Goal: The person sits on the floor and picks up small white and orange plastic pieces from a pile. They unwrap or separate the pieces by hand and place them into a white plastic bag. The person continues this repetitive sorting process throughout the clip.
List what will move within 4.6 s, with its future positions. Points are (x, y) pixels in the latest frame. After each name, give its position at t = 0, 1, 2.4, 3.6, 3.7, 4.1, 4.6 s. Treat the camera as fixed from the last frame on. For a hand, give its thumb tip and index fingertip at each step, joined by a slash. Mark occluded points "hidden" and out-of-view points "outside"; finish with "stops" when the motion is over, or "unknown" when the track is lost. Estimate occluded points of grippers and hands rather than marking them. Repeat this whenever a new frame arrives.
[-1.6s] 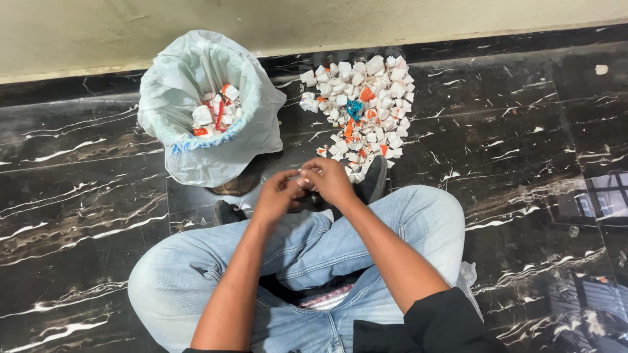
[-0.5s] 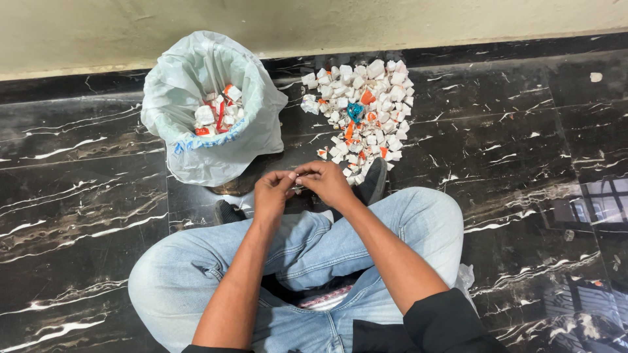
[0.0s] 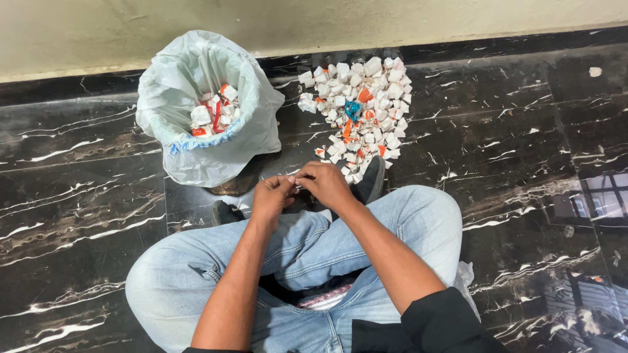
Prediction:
small white plastic piece: hidden (323, 164) (297, 176) (294, 179) (293, 181) (292, 177) (294, 172)
left hand: (292, 176)/(295, 182) (260, 149)/(264, 147) (293, 174)/(295, 172) (292, 173)/(293, 177) (289, 171)/(290, 175) (290, 170)/(292, 173) (287, 167)/(289, 165)
right hand: (299, 180)/(297, 176) (322, 169)/(325, 161) (300, 179)/(300, 171) (296, 179)/(296, 176) (294, 183)/(291, 176) (296, 178)/(296, 172) (306, 171)/(300, 170)

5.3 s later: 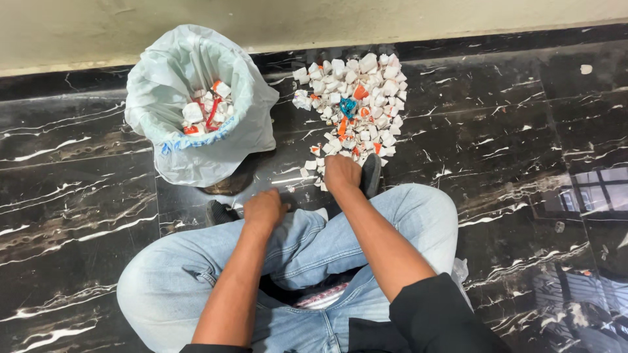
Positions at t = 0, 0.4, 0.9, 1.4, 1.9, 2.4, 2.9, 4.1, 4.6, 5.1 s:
small white plastic piece: hidden hidden (293, 171) (294, 180) (291, 178) (290, 180) (293, 181) (288, 141) hidden hidden
small white plastic piece: hidden hidden hidden hidden hidden hidden hidden hidden (299, 157) (288, 131)
left hand: (292, 206)/(276, 197) (297, 209)/(283, 198) (291, 178)/(290, 168) (289, 180)/(291, 178) (282, 175)/(288, 174) (287, 179)/(288, 177) (288, 182)/(288, 178) (293, 140)/(290, 137) (284, 142)/(282, 135) (285, 137)/(285, 120)
right hand: (333, 168)/(330, 167) (308, 177)/(301, 170) (296, 168)/(295, 164) (296, 178)/(294, 173) (296, 179)/(291, 171) (295, 182)/(291, 177) (300, 181)/(295, 177) (315, 158)/(309, 155) (302, 158)/(303, 159) (293, 132)/(292, 130)

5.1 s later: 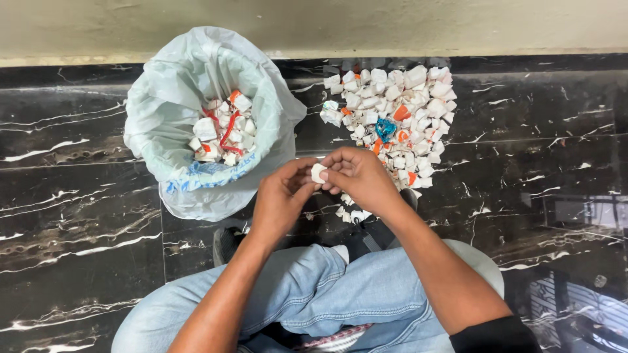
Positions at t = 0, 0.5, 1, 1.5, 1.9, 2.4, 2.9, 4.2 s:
left hand: (315, 183)/(316, 162) (306, 171)/(307, 171) (308, 173)/(309, 169) (307, 172)/(310, 171) (307, 173)/(312, 172) (309, 176)/(309, 171) (211, 153)/(212, 130) (332, 218)/(338, 201)
right hand: (324, 175)/(323, 169) (322, 183)/(313, 171) (317, 175)/(315, 169) (318, 171)/(313, 160) (318, 174)/(313, 164) (316, 171)/(312, 160) (227, 133)/(222, 129) (420, 177)/(428, 148)

